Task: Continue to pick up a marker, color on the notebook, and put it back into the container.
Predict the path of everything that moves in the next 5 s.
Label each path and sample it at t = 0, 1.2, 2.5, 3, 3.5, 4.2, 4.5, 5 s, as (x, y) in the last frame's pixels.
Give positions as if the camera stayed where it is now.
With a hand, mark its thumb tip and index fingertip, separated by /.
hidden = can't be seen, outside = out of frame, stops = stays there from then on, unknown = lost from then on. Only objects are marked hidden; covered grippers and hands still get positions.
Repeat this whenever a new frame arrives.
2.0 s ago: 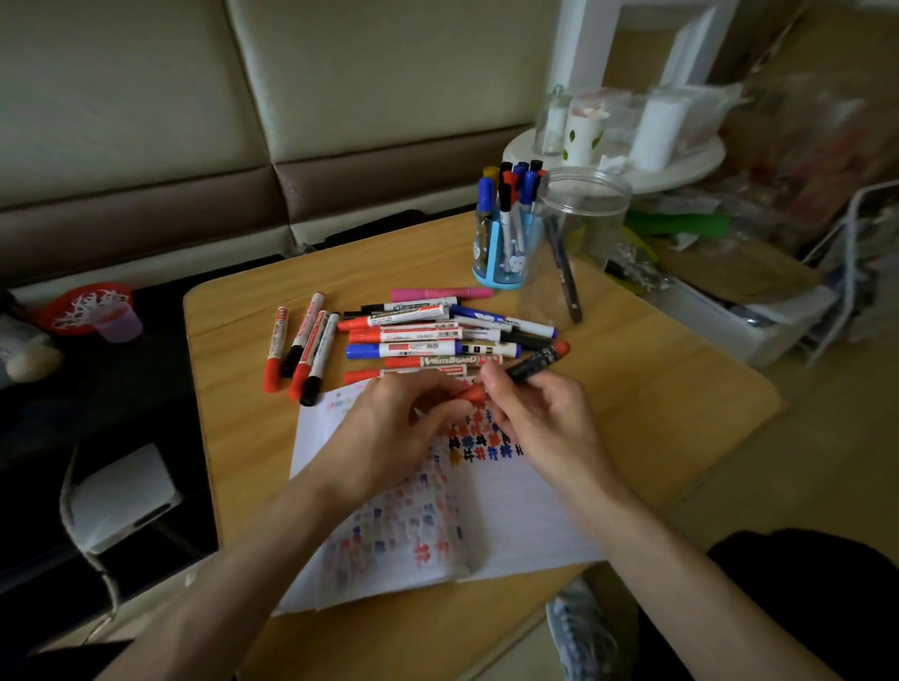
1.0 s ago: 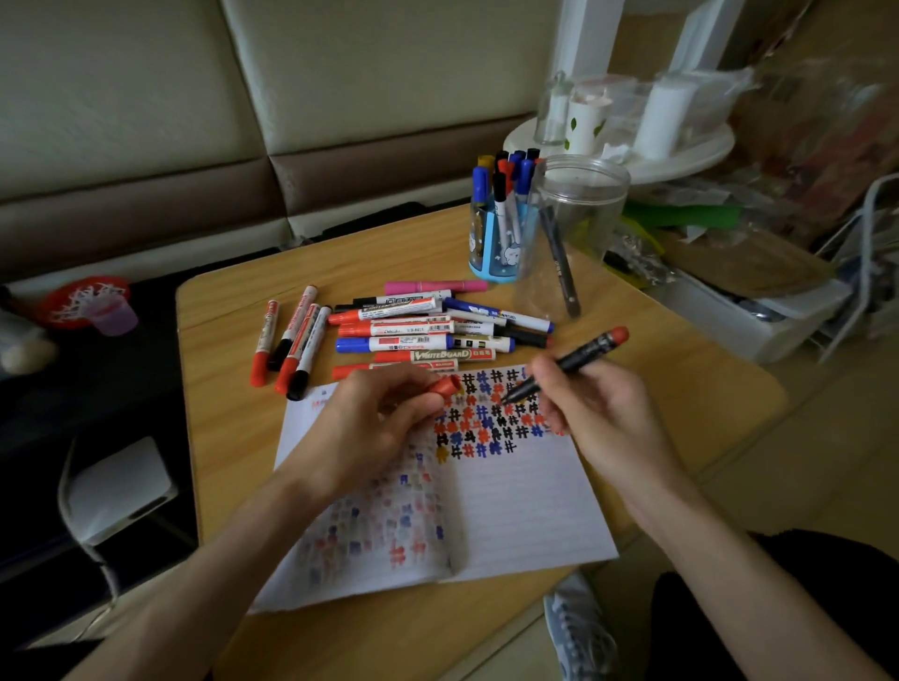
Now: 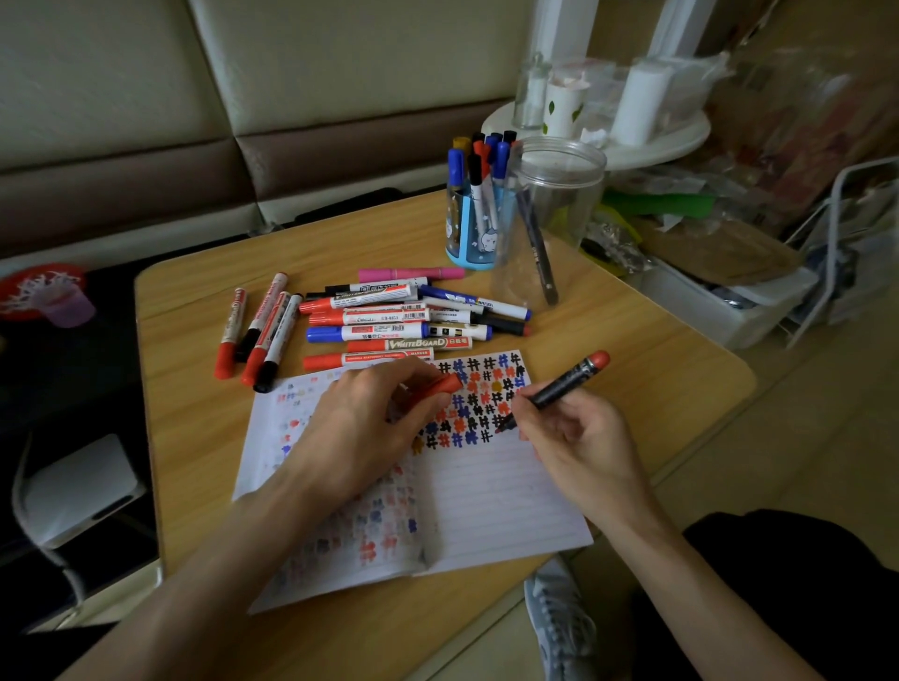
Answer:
black marker with red cap: (556, 389) (557, 389) (509, 378) (540, 367) (895, 395) hidden hidden hidden
left hand: (452, 393)/(450, 374) (452, 400)/(451, 377) (463, 405)/(471, 382) (510, 407)/(512, 385) (804, 433)/(764, 388) (609, 409)/(597, 376) (395, 377)/(397, 358) (237, 350)/(224, 331)
right hand: (514, 406)/(513, 405) (516, 408)/(513, 408) (502, 381)/(471, 388) (535, 363)/(514, 363) outside/(888, 396) (765, 362)/(761, 353) (524, 329)/(520, 325) (392, 335)/(390, 332)

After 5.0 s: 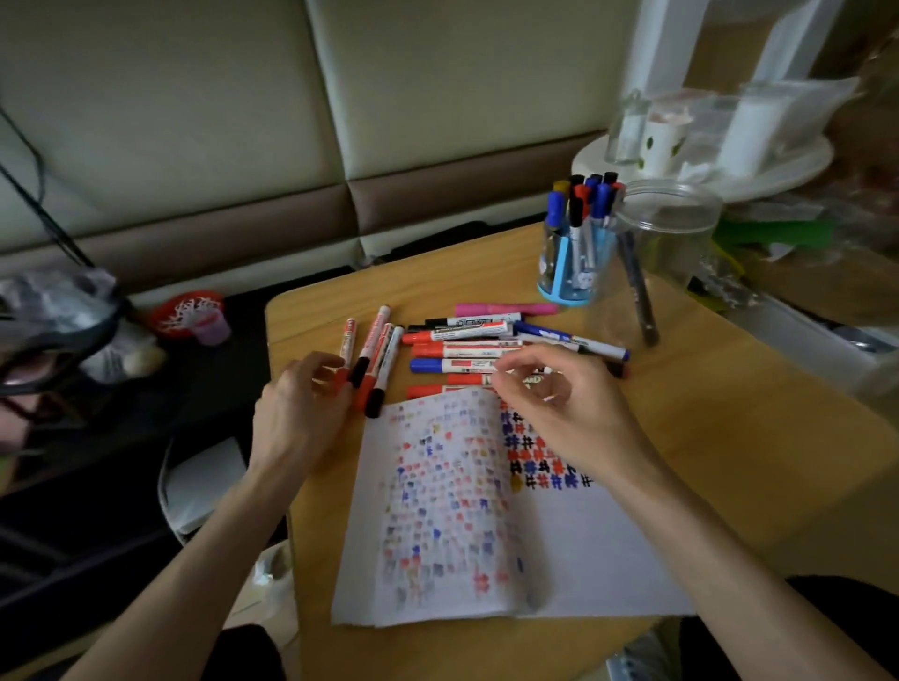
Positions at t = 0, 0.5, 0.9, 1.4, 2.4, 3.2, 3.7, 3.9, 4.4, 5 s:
white marker with red cap and red label: (346, 354) (324, 348) (558, 369) (660, 421) (652, 423) (684, 422) (667, 435) (669, 437) (669, 431) (662, 437)
left hand: (352, 378)/(341, 359) (307, 362)/(299, 354) (492, 412)/(505, 394) (611, 449)/(608, 454) (623, 448)/(619, 458) (573, 431)/(569, 453) (567, 447)/(564, 436) stops
right hand: (497, 374)/(495, 371) (496, 377)/(495, 370) (546, 363)/(534, 388) (637, 417)/(619, 443) (625, 420)/(612, 445) (652, 423)/(636, 436) (626, 444)/(624, 444) (627, 446)/(622, 444) (619, 450)/(616, 459) (609, 456)/(610, 466)

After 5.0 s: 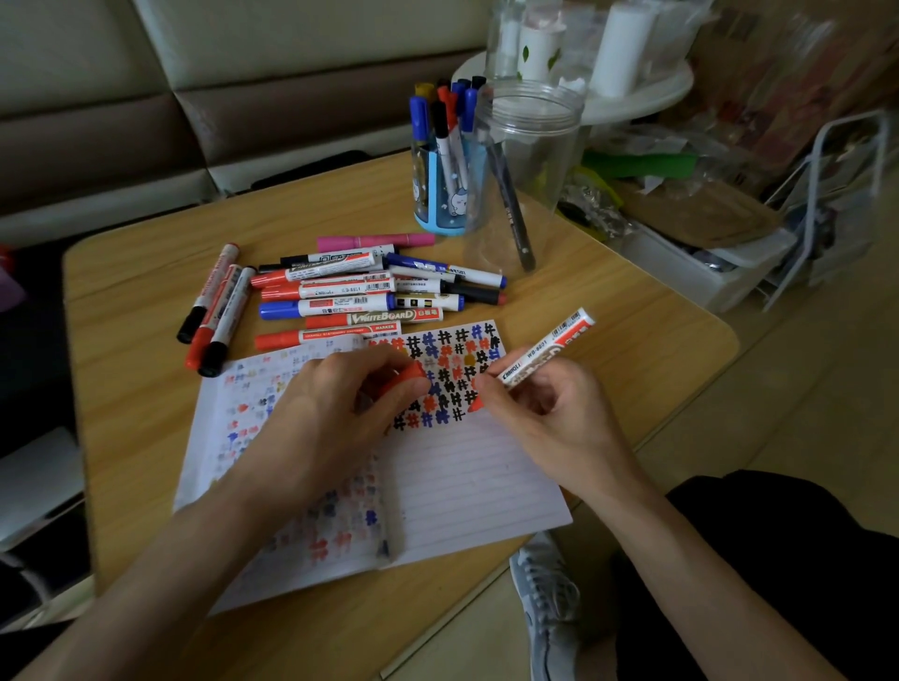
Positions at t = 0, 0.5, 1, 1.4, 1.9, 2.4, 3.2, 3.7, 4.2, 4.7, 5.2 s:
white marker with red cap and red label: (534, 359) (531, 361) (535, 361) (537, 357) (556, 339) (535, 339) (526, 333) (879, 354) hidden hidden hidden
left hand: (426, 382)/(428, 372) (426, 383)/(427, 374) (429, 383)/(428, 374) (427, 382)/(428, 371) (414, 383)/(431, 354) (433, 382)/(433, 359) (475, 383)/(483, 375) (764, 416)/(748, 364) (749, 432)/(729, 384) (373, 367)/(376, 342) (206, 327)/(176, 332)
right hand: (480, 385)/(482, 395) (477, 390)/(481, 400) (479, 382)/(484, 397) (484, 378)/(485, 391) (504, 355)/(505, 348) (513, 335)/(502, 354) (507, 345)/(493, 354) (869, 324)/(858, 344) (848, 384)/(842, 372) (454, 326)/(456, 319) (338, 323)/(342, 317)

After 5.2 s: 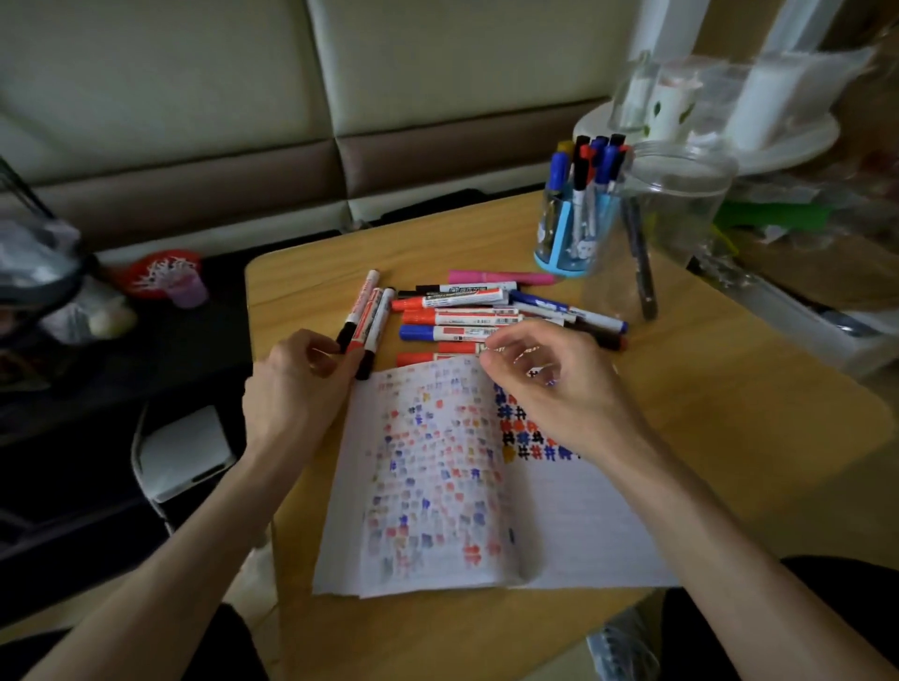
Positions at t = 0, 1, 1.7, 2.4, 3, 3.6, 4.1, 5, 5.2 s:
white marker with black cap and black end: (375, 333) (375, 333) (371, 330) (426, 306) (606, 382) (661, 392) (689, 403) (673, 407) (671, 407)
red-and-white striped marker with red cap: (362, 329) (385, 332) (375, 338) stops
left hand: (363, 343)/(335, 344) (363, 346)/(345, 357) (389, 351)/(350, 363) (418, 352)/(408, 358) (555, 406)/(564, 426) (589, 425)/(604, 410) (561, 425)/(561, 404) (558, 419)/(557, 397) (559, 418)/(555, 397)
right hand: (484, 354)/(485, 349) (484, 366)/(486, 362) (492, 375)/(492, 371) (485, 366)/(483, 365) (590, 371)/(569, 397) (643, 378)/(618, 399) (627, 417)/(627, 413) (612, 422)/(614, 423) (612, 422)/(618, 424)

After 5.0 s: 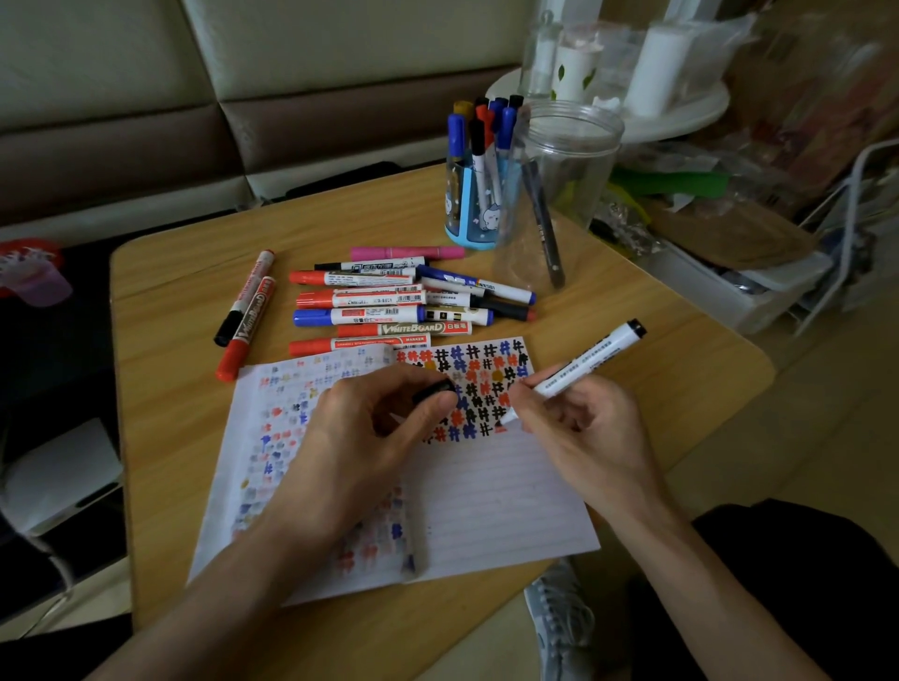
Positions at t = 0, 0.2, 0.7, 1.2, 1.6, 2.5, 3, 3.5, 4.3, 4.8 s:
white marker with black cap and black end: (570, 374) (568, 374) (576, 371) (576, 372) (573, 372) (538, 372) (536, 330) (527, 87) (547, 224) (547, 224)
left hand: (449, 398)/(454, 374) (450, 397)/(452, 374) (449, 398)/(453, 378) (451, 394)/(454, 368) (444, 397)/(454, 362) (458, 409)/(471, 376) (474, 371)/(482, 356) (482, 79)/(477, 64) (496, 109)/(474, 104) (251, 321)/(204, 309)
right hand: (514, 395)/(517, 395) (514, 395)/(519, 396) (518, 394)/(522, 394) (520, 393)/(521, 394) (517, 396)/(520, 400) (506, 382)/(495, 377) (520, 337)/(499, 348) (565, 255)/(607, 204) (569, 242)/(592, 208) (434, 285)/(451, 240)

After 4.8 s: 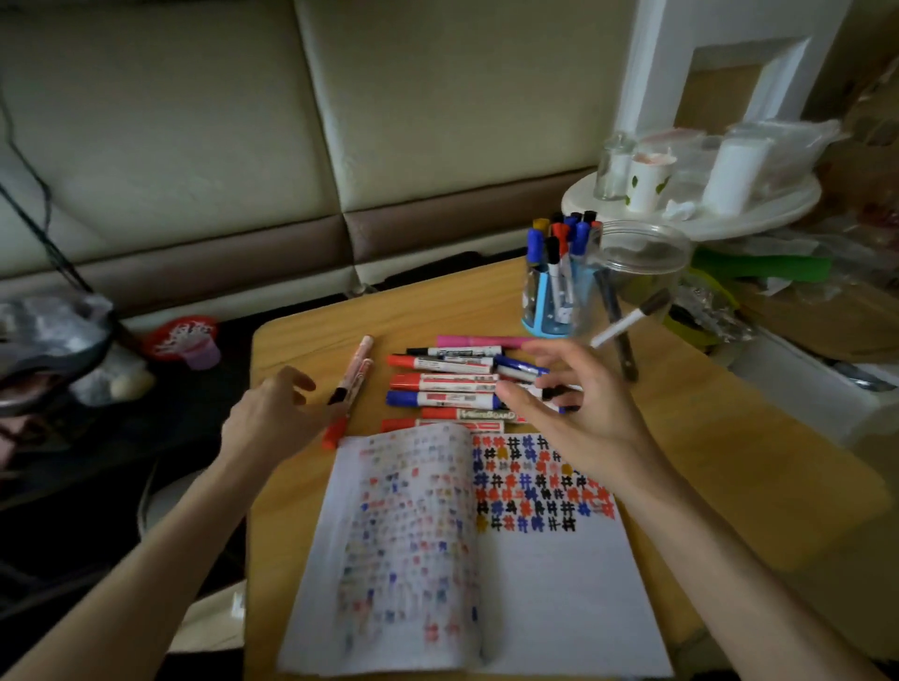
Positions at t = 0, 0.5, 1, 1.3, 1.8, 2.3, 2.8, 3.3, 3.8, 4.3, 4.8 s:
red-and-white striped marker with red cap: (348, 403) (352, 410) (418, 402) (520, 434) (571, 463) (590, 458) (639, 468) (646, 485) stops
left hand: (350, 401)/(315, 388) (353, 431)/(319, 437) (402, 445)/(392, 451) (485, 482)/(495, 467) (524, 489)/(541, 507) (549, 481)/(559, 508) (539, 488)/(550, 490) (524, 495)/(538, 465) (541, 520)/(542, 489) stops
right hand: (505, 389)/(522, 346) (462, 403)/(481, 362) (460, 416)/(465, 399) (497, 425)/(492, 457) (550, 453)/(539, 478) (560, 450)/(551, 473) (598, 470)/(601, 499) (597, 491)/(600, 494) (597, 496)/(600, 495) (593, 501)/(595, 501) (594, 498)/(595, 502)

